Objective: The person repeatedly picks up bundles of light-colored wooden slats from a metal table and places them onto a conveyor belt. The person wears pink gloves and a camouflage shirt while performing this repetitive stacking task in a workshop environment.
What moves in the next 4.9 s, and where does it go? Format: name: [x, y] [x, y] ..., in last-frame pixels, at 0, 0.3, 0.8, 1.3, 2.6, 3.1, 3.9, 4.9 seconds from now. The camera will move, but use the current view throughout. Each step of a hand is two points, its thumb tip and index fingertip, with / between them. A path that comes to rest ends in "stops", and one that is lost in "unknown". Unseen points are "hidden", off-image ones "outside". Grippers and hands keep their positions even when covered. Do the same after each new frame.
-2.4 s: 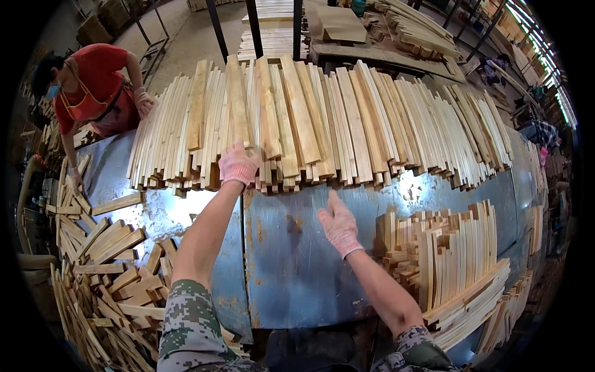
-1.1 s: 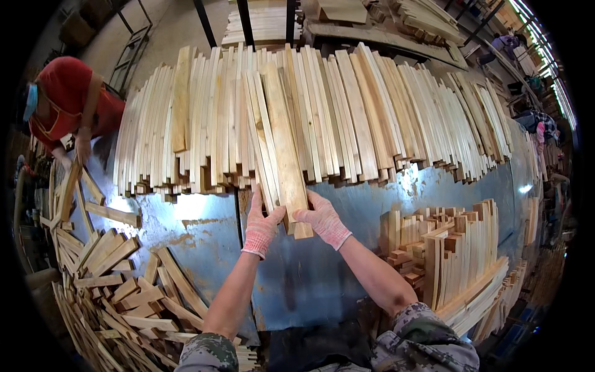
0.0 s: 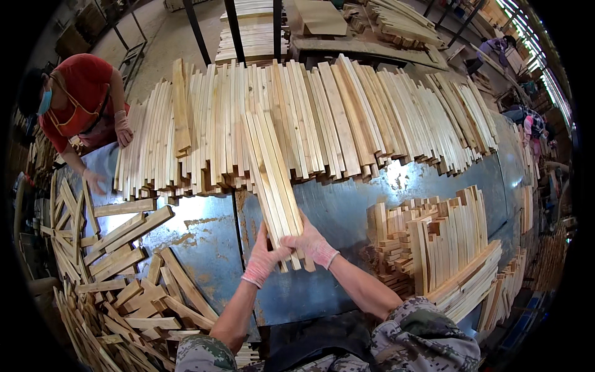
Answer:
small bundle of wooden slats: [274, 181] [291, 235] [293, 369] outside outside outside outside hidden
single wooden slat: hidden hidden [268, 293] outside outside outside outside [471, 265]
left hand: [294, 248]/[272, 217] [311, 271]/[284, 242] [316, 328]/[276, 312] outside outside outside outside [444, 275]/[443, 261]
right hand: [282, 238]/[292, 210] [294, 247]/[304, 230] [304, 310]/[297, 285] outside/[262, 365] outside outside outside/[286, 367] [351, 339]/[350, 331]

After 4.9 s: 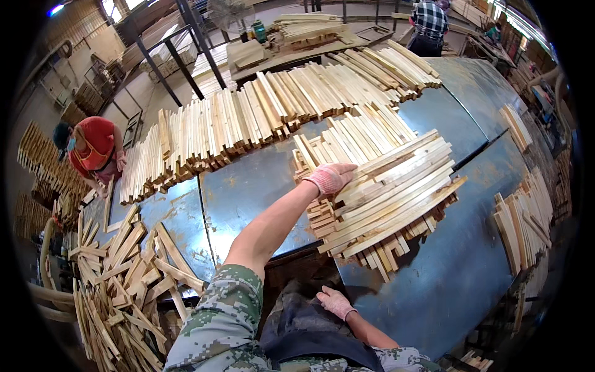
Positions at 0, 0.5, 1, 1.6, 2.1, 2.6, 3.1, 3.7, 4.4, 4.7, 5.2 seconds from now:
wide bundle of wooden slats: hidden [215, 120] [208, 131] [209, 127] [208, 136] [217, 154] [218, 161] [207, 185] [176, 335] outside outside
left hand: [355, 174]/[355, 167] [255, 183]/[250, 178] [196, 171]/[184, 173] [192, 169]/[189, 169] [195, 201]/[191, 201] [189, 186]/[198, 189] [194, 188]/[201, 191] [179, 236]/[184, 235] [199, 370]/[187, 357] outside outside
right hand: [318, 293]/[322, 289] [288, 263]/[296, 260] [249, 183]/[262, 172] [239, 154]/[246, 133] [242, 179]/[247, 160] [245, 165]/[262, 174] [242, 164]/[250, 168] [240, 203]/[244, 200] [236, 301]/[230, 292] [223, 343]/[212, 331] outside

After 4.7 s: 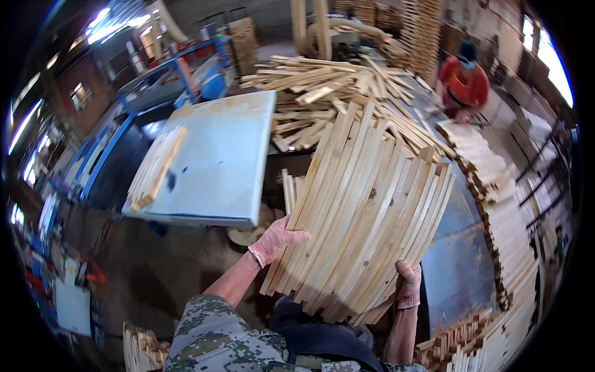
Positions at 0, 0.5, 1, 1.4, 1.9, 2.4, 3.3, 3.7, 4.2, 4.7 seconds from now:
wide bundle of wooden slats: [358, 214] [195, 210] [195, 178] [200, 158] [146, 152] [118, 157] [107, 154] [106, 159] hidden hidden
narrow bundle of wooden slats: [156, 167] [156, 167] [156, 167] [161, 162] [132, 162] [103, 163] [101, 162] hidden hidden hidden
left hand: [307, 237]/[310, 221] [195, 219]/[204, 220] [202, 179]/[196, 178] [171, 159]/[161, 149] [140, 168]/[135, 166] [120, 173]/[115, 172] [122, 162]/[121, 158] [143, 186]/[149, 183] [202, 253]/[212, 256] [290, 246]/[297, 248]
right hand: [401, 264]/[403, 249] [265, 224]/[268, 224] [256, 188]/[258, 189] [242, 166]/[250, 162] [183, 162]/[191, 159] [142, 164]/[147, 161] [125, 184]/[137, 180] [144, 220]/[154, 218] [212, 308]/[214, 304] [263, 330]/[263, 332]

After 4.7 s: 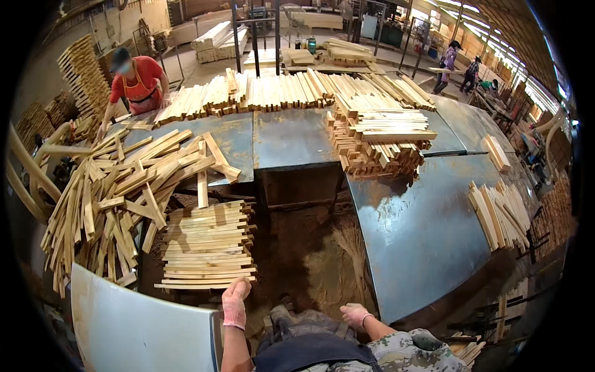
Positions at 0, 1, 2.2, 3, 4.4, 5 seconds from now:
wide bundle of wooden slats: [277, 91] [277, 91] [275, 90] [281, 104] [285, 134] [287, 127]
left hand: [242, 283]/[244, 277] [282, 161]/[271, 163] [268, 114]/[252, 114] [256, 139]/[252, 144] [259, 155]/[246, 154] [263, 142]/[258, 145]
right hand: [340, 308]/[342, 309] [298, 166]/[298, 170] [306, 111]/[309, 102] [312, 136]/[318, 129] [307, 137]/[316, 146] [308, 134]/[315, 144]

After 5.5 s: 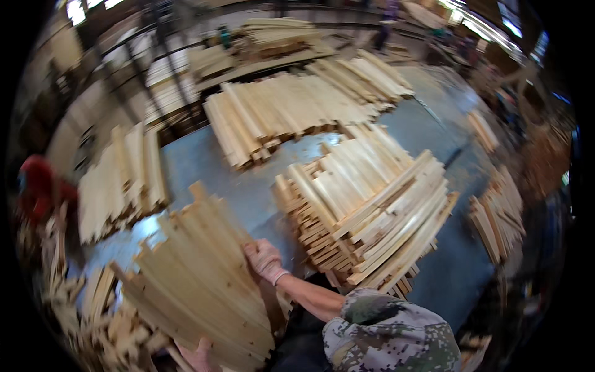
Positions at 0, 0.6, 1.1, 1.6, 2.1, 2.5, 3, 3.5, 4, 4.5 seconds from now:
wide bundle of wooden slats: [200, 279] outside hidden hidden hidden hidden hidden hidden hidden hidden
left hand: [203, 338]/[190, 326] outside unknown
right hand: [244, 244]/[249, 248] [212, 333]/[212, 335] outside unknown

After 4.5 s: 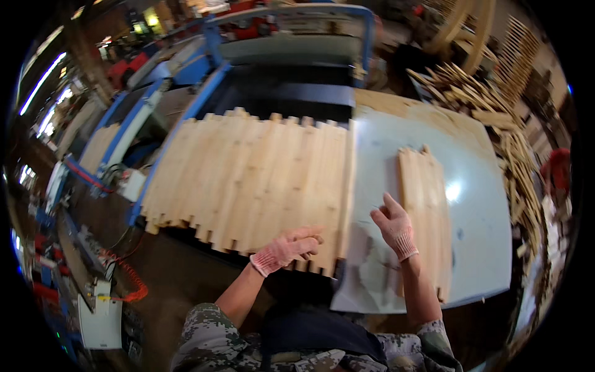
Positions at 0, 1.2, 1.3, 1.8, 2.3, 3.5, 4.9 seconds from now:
single wooden slat: [348, 191] [349, 185] [352, 187] [398, 211] [395, 235] hidden hidden
left hand: [315, 240]/[321, 232] [137, 190]/[123, 180] [137, 190]/[124, 178] [177, 214]/[185, 202] [287, 321]/[301, 316] [423, 359]/[420, 354] [529, 308]/[527, 301]
right hand: [375, 213]/[387, 197] [355, 202]/[366, 179] [359, 208]/[371, 186] [401, 242]/[415, 227] [390, 270]/[403, 256] outside [502, 335]/[497, 336]

